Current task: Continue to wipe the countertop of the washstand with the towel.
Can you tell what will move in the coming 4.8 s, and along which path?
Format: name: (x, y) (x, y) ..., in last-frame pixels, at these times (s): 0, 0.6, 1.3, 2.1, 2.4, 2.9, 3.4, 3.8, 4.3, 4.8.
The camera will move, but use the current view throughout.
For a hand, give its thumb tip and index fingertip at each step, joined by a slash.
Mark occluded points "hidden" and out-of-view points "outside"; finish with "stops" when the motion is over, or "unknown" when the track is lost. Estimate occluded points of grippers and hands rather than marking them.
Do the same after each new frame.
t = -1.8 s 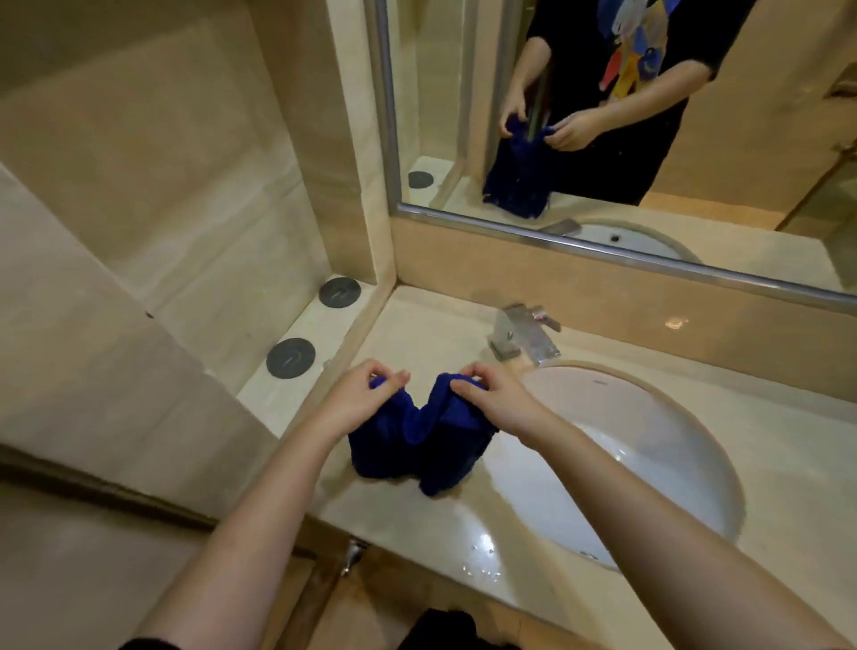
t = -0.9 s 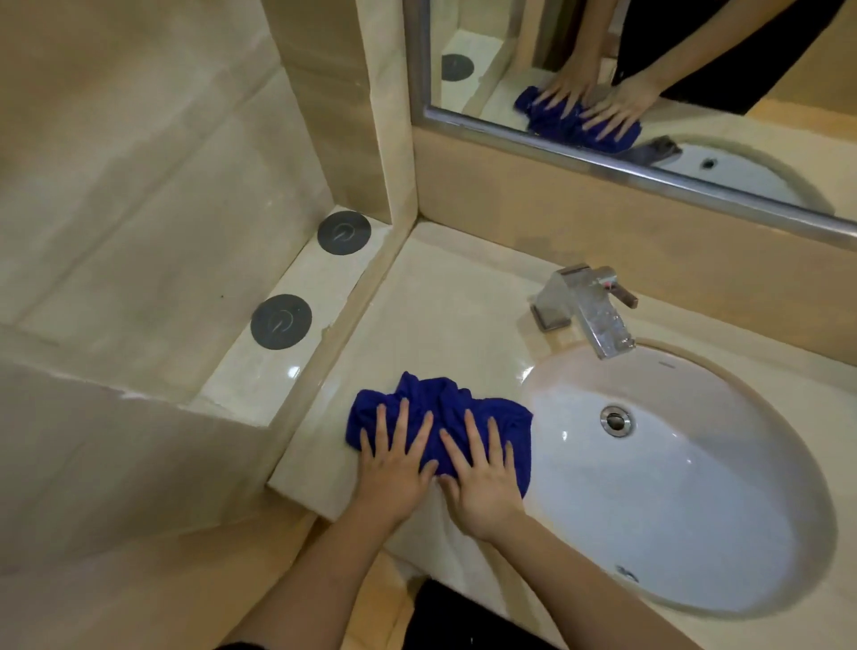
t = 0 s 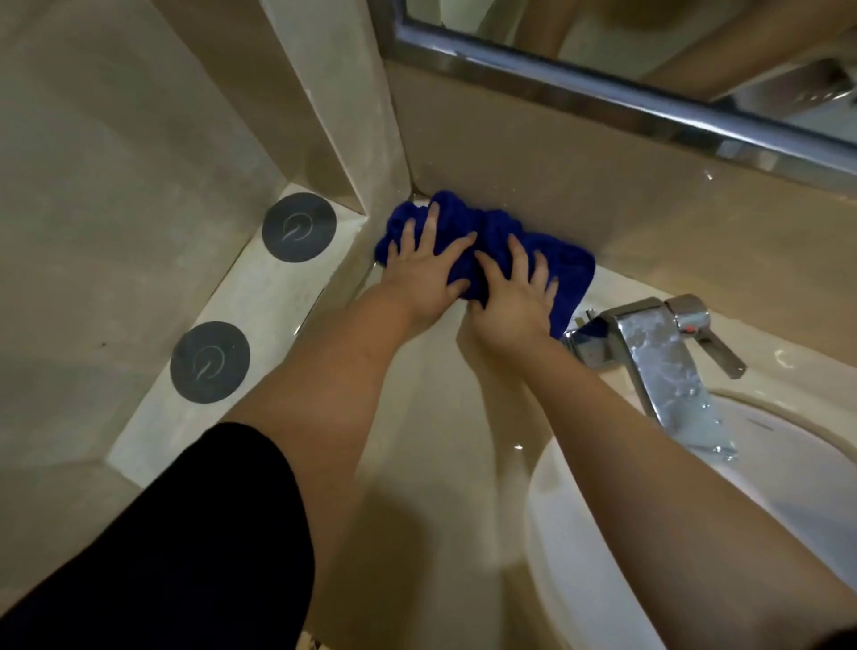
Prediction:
blue towel: (479, 252) (382, 407) (424, 610) outside outside outside (505, 553) (498, 384) (491, 298) (440, 395)
left hand: (466, 280)/(471, 230) (374, 449)/(354, 395) outside/(392, 602) outside outside outside (480, 588)/(475, 518) (472, 411)/(481, 357) (469, 310)/(478, 263) (413, 419)/(409, 366)
right hand: (476, 295)/(482, 249) (384, 460)/(372, 412) outside/(418, 621) outside outside outside (511, 648)/(526, 575) (493, 453)/(516, 404) (472, 344)/(505, 293) (439, 455)/(443, 396)

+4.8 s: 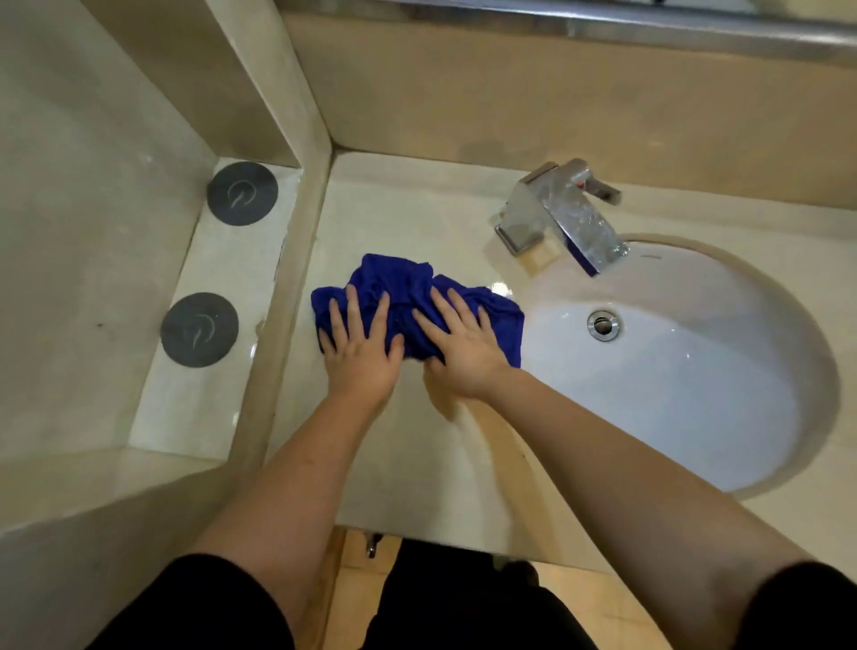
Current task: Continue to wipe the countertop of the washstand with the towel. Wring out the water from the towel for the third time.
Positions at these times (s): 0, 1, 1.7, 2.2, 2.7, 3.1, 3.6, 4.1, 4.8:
blue towel: (412, 306) (604, 535) (771, 359) outside outside outside outside outside outside
left hand: (396, 334)/(378, 291) (535, 478)/(535, 443) (676, 299)/(630, 285) outside unknown
right hand: (427, 353)/(415, 305) (689, 529)/(666, 506) outside outside unknown

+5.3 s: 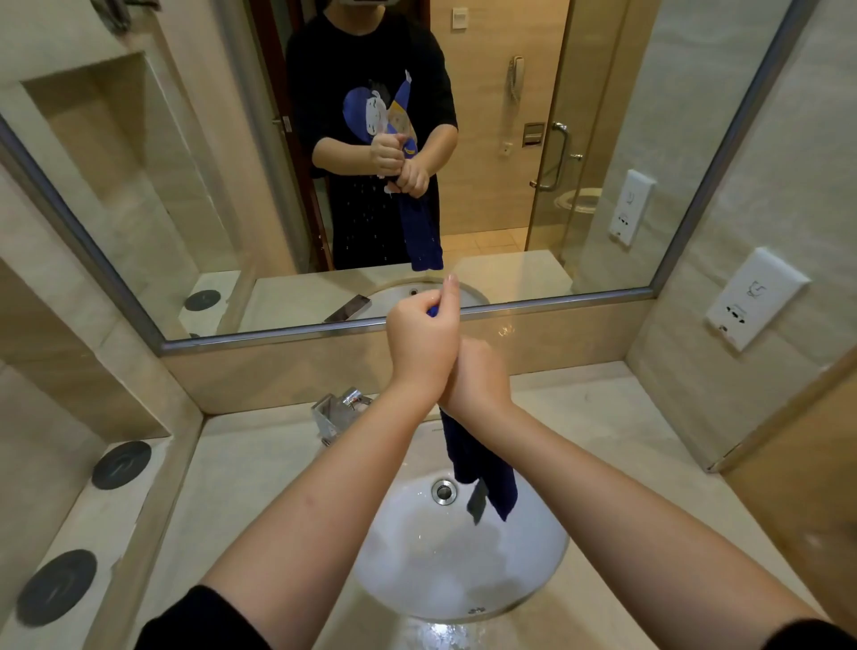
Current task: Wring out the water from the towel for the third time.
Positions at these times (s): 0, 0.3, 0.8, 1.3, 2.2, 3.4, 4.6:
blue towel: (469, 449) (482, 453) (471, 419) (461, 376) (502, 393) (453, 399) (449, 412)
left hand: (450, 277)/(435, 332) (428, 282)/(434, 334) (410, 289)/(435, 306) (498, 395)/(469, 361) (490, 415)/(484, 416) (430, 406)/(428, 391) (416, 424)/(423, 400)
right hand: (441, 359)/(445, 370) (440, 370)/(441, 368) (441, 367)/(449, 357) (431, 336)/(444, 319) (504, 332)/(517, 330) (467, 417)/(472, 410) (475, 418)/(478, 413)

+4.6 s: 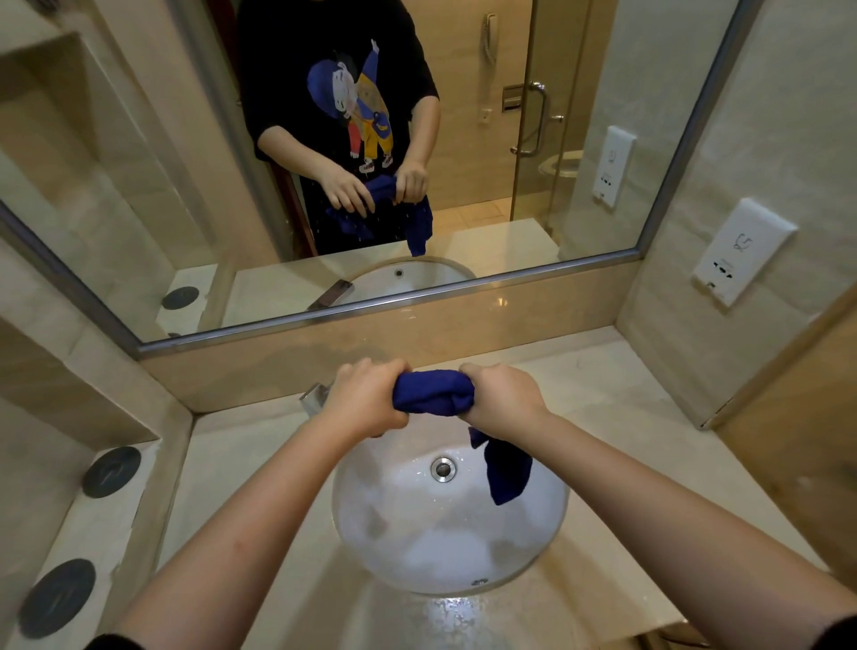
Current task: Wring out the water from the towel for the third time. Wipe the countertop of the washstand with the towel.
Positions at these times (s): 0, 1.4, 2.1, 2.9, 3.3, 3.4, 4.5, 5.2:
blue towel: (435, 393) (430, 416) (425, 397) (420, 451) (456, 475) (465, 484) (522, 392) (607, 374)
left hand: (403, 408)/(408, 383) (401, 424)/(410, 425) (402, 422)/(401, 369) (424, 369)/(409, 372) (414, 337)/(428, 355) (401, 340)/(417, 361) (479, 328)/(490, 344) (615, 401)/(618, 359)
right hand: (462, 397)/(464, 391) (448, 413)/(437, 409) (442, 397)/(438, 390) (395, 435)/(388, 417) (406, 410)/(416, 418) (411, 411)/(419, 420) (544, 411)/(545, 396) (609, 364)/(606, 351)

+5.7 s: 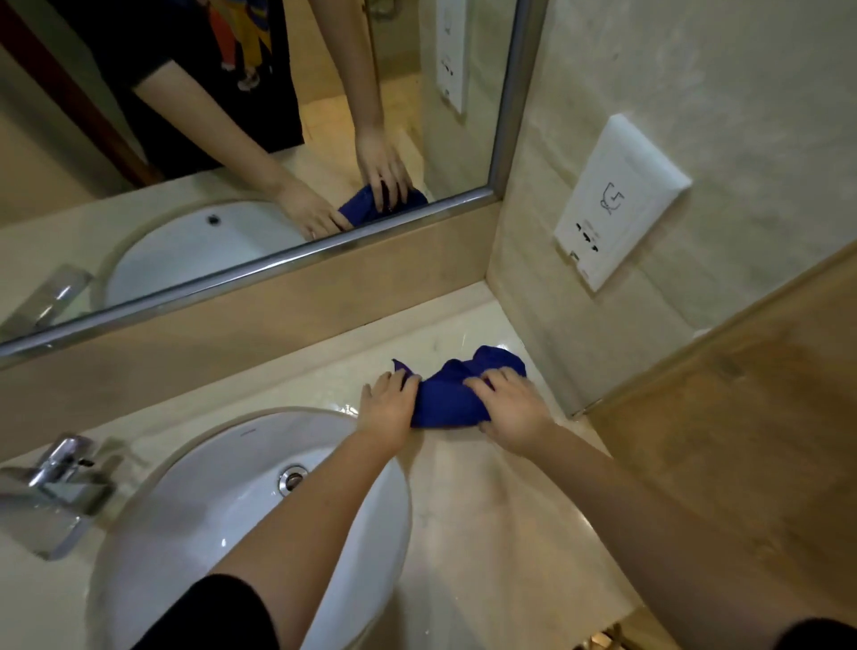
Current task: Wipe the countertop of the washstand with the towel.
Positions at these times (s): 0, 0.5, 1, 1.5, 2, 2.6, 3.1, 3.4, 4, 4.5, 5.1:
blue towel: (451, 391) (456, 382) (455, 323) (510, 406) (516, 541) outside outside (365, 632) (411, 410) (300, 371) (237, 400)
left hand: (410, 421)/(417, 377) (457, 404)/(443, 371) (449, 345)/(448, 309) (513, 443)/(519, 394) (503, 592)/(520, 536) outside outside outside/(355, 613) (380, 431)/(406, 396) (269, 403)/(285, 366) (214, 426)/(220, 391)
right hand: (474, 423)/(469, 380) (464, 396)/(483, 354) (461, 341)/(480, 310) (523, 452)/(545, 420) (522, 590)/(558, 545) outside outside outside/(407, 617) (418, 429)/(444, 393) (305, 390)/(323, 350) (246, 418)/(257, 375)

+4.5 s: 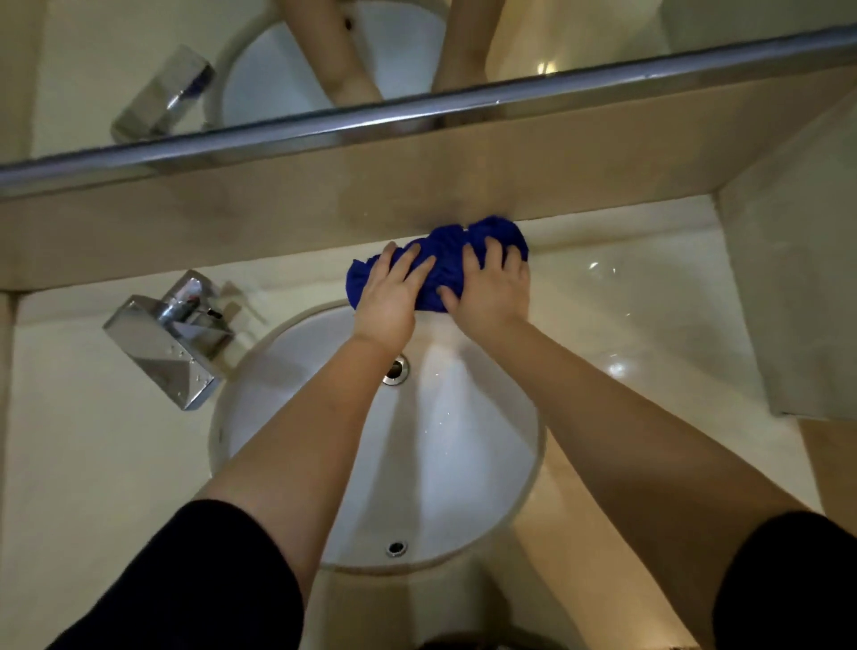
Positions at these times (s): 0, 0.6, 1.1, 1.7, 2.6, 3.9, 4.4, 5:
blue towel: (442, 261) (364, 276) (507, 323) (410, 581) (138, 571) (87, 327) (36, 511) (81, 629)
left hand: (401, 290)/(425, 251) (337, 300)/(346, 261) (477, 348)/(500, 314) (371, 590)/(403, 559) outside/(157, 596) (96, 366)/(78, 327) (64, 561)/(33, 528) outside/(93, 632)
right hand: (444, 286)/(472, 241) (373, 301)/(389, 253) (515, 356)/(546, 314) (402, 614)/(462, 576) (152, 630)/(161, 554) (99, 361)/(116, 306) (55, 553)/(47, 493) outside/(101, 609)

